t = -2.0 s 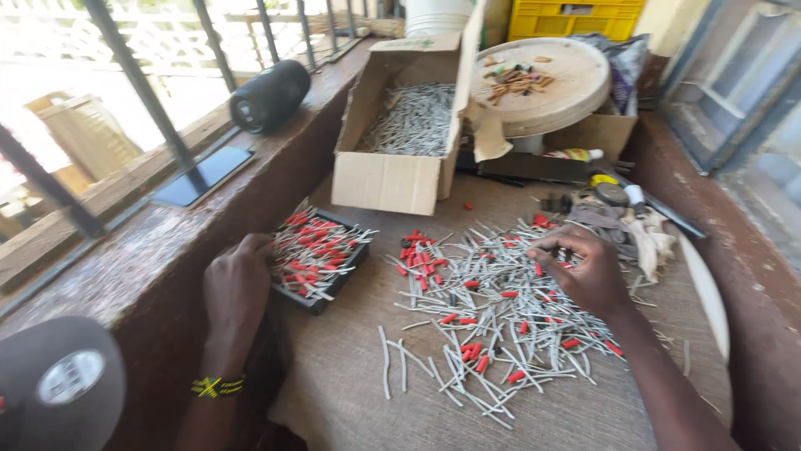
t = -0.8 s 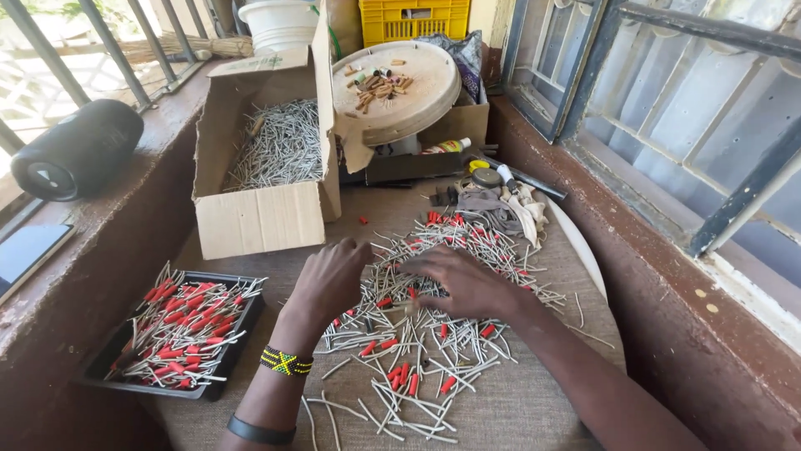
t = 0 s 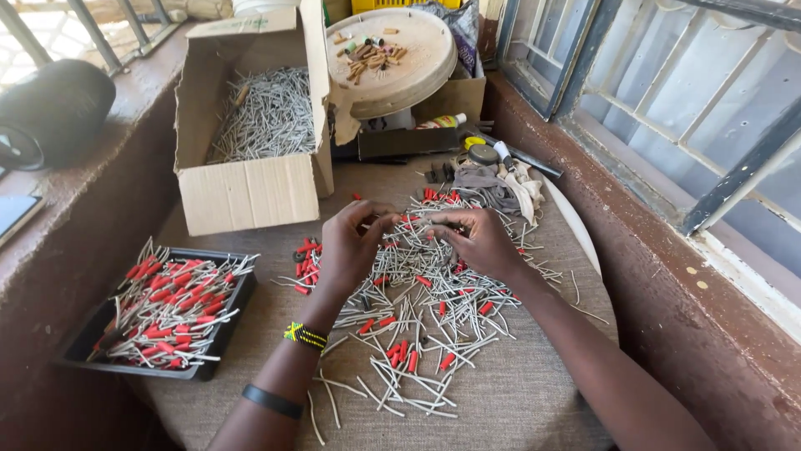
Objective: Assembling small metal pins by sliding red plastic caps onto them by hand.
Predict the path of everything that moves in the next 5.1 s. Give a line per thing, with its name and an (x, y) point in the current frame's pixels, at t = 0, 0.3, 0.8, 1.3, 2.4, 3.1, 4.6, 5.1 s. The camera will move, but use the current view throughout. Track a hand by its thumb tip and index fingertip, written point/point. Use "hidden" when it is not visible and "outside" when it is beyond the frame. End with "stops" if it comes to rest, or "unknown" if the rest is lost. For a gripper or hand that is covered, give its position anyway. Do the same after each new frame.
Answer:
red plastic cap: hidden (403, 218) (397, 219) (403, 218) (420, 222) (411, 220) (414, 221) (418, 219)
left hand: (397, 217)/(396, 214) (397, 217)/(392, 214) (395, 218)/(389, 217) (397, 216)/(399, 213) (413, 225)/(410, 222) (406, 221)/(403, 221) (409, 221)/(410, 220) (412, 221)/(411, 218)
right hand: (433, 231)/(425, 216) (435, 229)/(422, 211) (429, 282)/(429, 268) (436, 229)/(434, 214) (431, 223)/(431, 214) (416, 270)/(420, 262) (442, 211)/(438, 210) (444, 210)/(442, 207)

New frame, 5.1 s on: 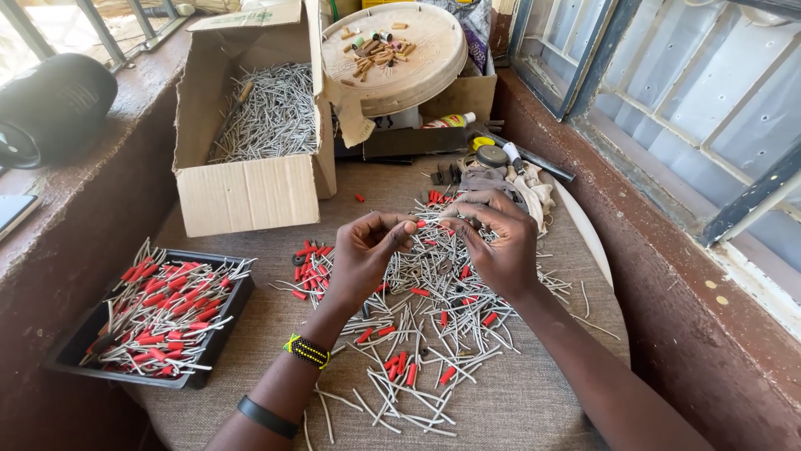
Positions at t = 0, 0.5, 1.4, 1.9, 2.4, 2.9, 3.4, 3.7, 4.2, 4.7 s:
thin grey metal pin: (433, 224) (433, 225) (408, 227) hidden hidden hidden hidden hidden hidden hidden
left hand: (415, 227)/(414, 222) (413, 225)/(415, 221) (421, 229)/(416, 216) (152, 300)/(140, 298) (142, 320)/(151, 305) (367, 257)/(392, 254) (384, 261)/(399, 257) (390, 247)/(401, 243) (397, 246)/(410, 236) (403, 245)/(403, 237)
right hand: (448, 215)/(446, 212) (444, 218)/(439, 215) (437, 228)/(436, 222) (424, 233)/(422, 233) (425, 241)/(422, 241) (472, 199)/(460, 193) (452, 234)/(457, 201) (445, 245)/(440, 227) (474, 209)/(465, 194) (455, 227)/(447, 219)

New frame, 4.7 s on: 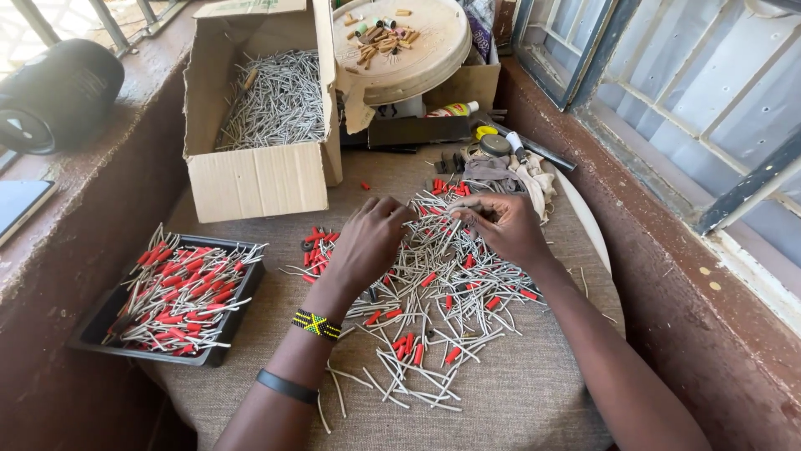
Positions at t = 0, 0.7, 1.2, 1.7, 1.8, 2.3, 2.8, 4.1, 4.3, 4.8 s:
red plastic cap: hidden hidden (428, 231) (424, 224) (424, 223) (428, 219) (413, 208) (415, 207) (418, 210) (422, 209)
thin grey metal pin: (439, 215) (453, 218) (449, 216) (440, 215) (438, 214) hidden hidden (413, 204) stops
left hand: (409, 231)/(410, 223) (432, 247)/(430, 237) (429, 238)/(430, 220) (424, 232)/(421, 210) (423, 231)/(422, 209) (425, 224)/(422, 188) (411, 208)/(407, 180) (409, 197)/(410, 199) (412, 201)/(411, 201) (419, 200)/(418, 195)
right hand: (461, 213)/(453, 205) (475, 196)/(466, 191) (472, 197)/(463, 193) (467, 204)/(454, 198) (461, 204)/(448, 197) (439, 213)/(423, 206) (435, 256)/(427, 260) (446, 215)/(439, 205) stops

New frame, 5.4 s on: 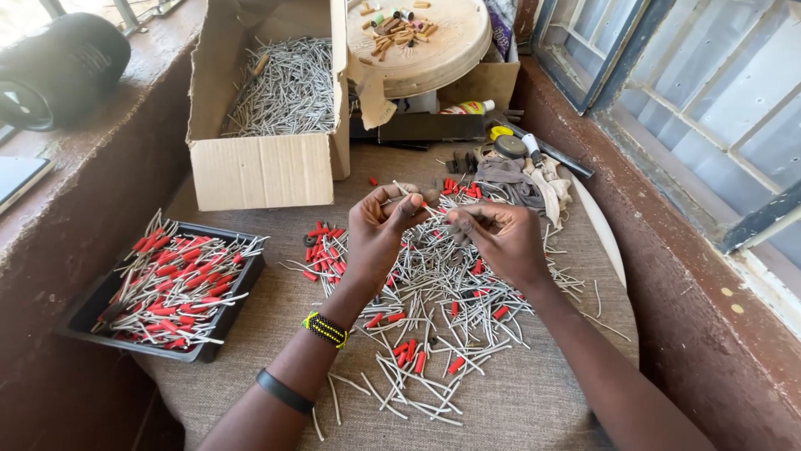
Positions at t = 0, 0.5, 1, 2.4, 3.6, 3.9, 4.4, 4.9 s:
red plastic cap: (422, 204) (418, 200) (421, 197) (379, 167) hidden hidden hidden hidden
thin grey metal pin: (418, 202) (422, 205) (423, 202) (379, 158) hidden hidden hidden hidden
left hand: (421, 194)/(422, 188) (427, 201)/(434, 188) (430, 202)/(433, 186) (393, 180)/(389, 171) (439, 274)/(439, 242) (437, 274)/(435, 243) (422, 223)/(427, 211) (440, 227)/(449, 211)
right hand: (458, 214)/(450, 217) (444, 223)/(437, 234) (444, 223)/(436, 232) (502, 180)/(489, 184) (498, 195)/(496, 216) (476, 208)/(474, 231) (468, 206)/(462, 226) (463, 228)/(454, 212)

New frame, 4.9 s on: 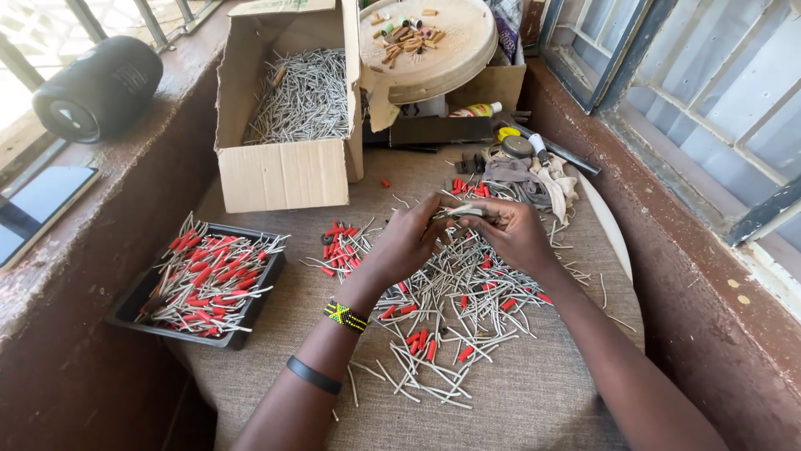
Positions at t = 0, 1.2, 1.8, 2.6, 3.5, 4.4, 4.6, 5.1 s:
thin grey metal pin: (456, 212) hidden (417, 204) (433, 215) (458, 192) (422, 188) (425, 190) (431, 193)
left hand: (450, 221)/(459, 206) (432, 207)/(443, 199) (411, 179)/(451, 174) (424, 181)/(468, 182) (456, 198)/(486, 183) (438, 197)/(441, 190) (440, 198)/(441, 190) (448, 200)/(444, 197)
right hand: (472, 222)/(463, 207) (473, 213)/(467, 200) (459, 235)/(442, 223) (436, 237)/(435, 241) (464, 213)/(465, 237) (498, 198)/(473, 187) (493, 200)/(483, 190) (482, 206)/(477, 197)

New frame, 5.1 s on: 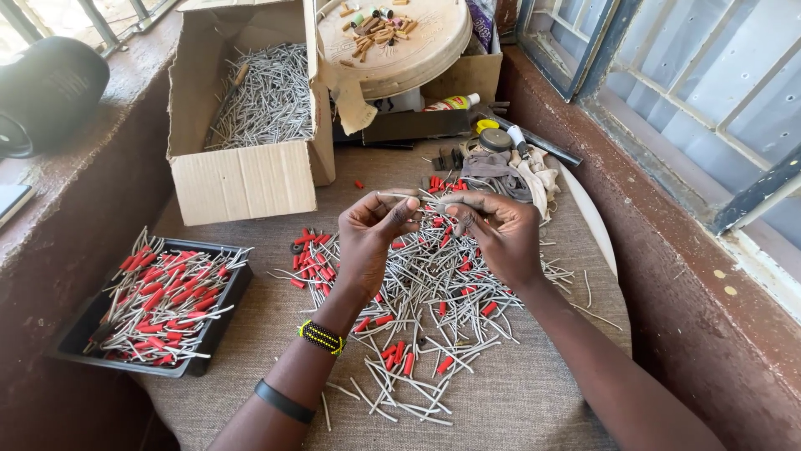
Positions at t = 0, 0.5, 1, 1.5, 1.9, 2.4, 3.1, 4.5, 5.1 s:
thin grey metal pin: (399, 195) (412, 204) (383, 192) (384, 192) (395, 194) (398, 201) (394, 207) (402, 213) (407, 214)
left hand: (417, 202)/(414, 199) (435, 216)/(427, 204) (403, 195)/(401, 188) (398, 194)/(400, 183) (413, 203)/(411, 193) (423, 206)/(418, 197) (426, 209)/(417, 200) (431, 216)/(422, 204) (433, 215)/(427, 202)
right hand: (452, 208)/(447, 199) (439, 214)/(442, 195) (439, 266)/(433, 257) (452, 223)/(448, 211) (456, 210)/(452, 200) (460, 207)/(457, 201) (451, 211)/(453, 194) (453, 223)/(446, 218) (463, 213)/(463, 204)

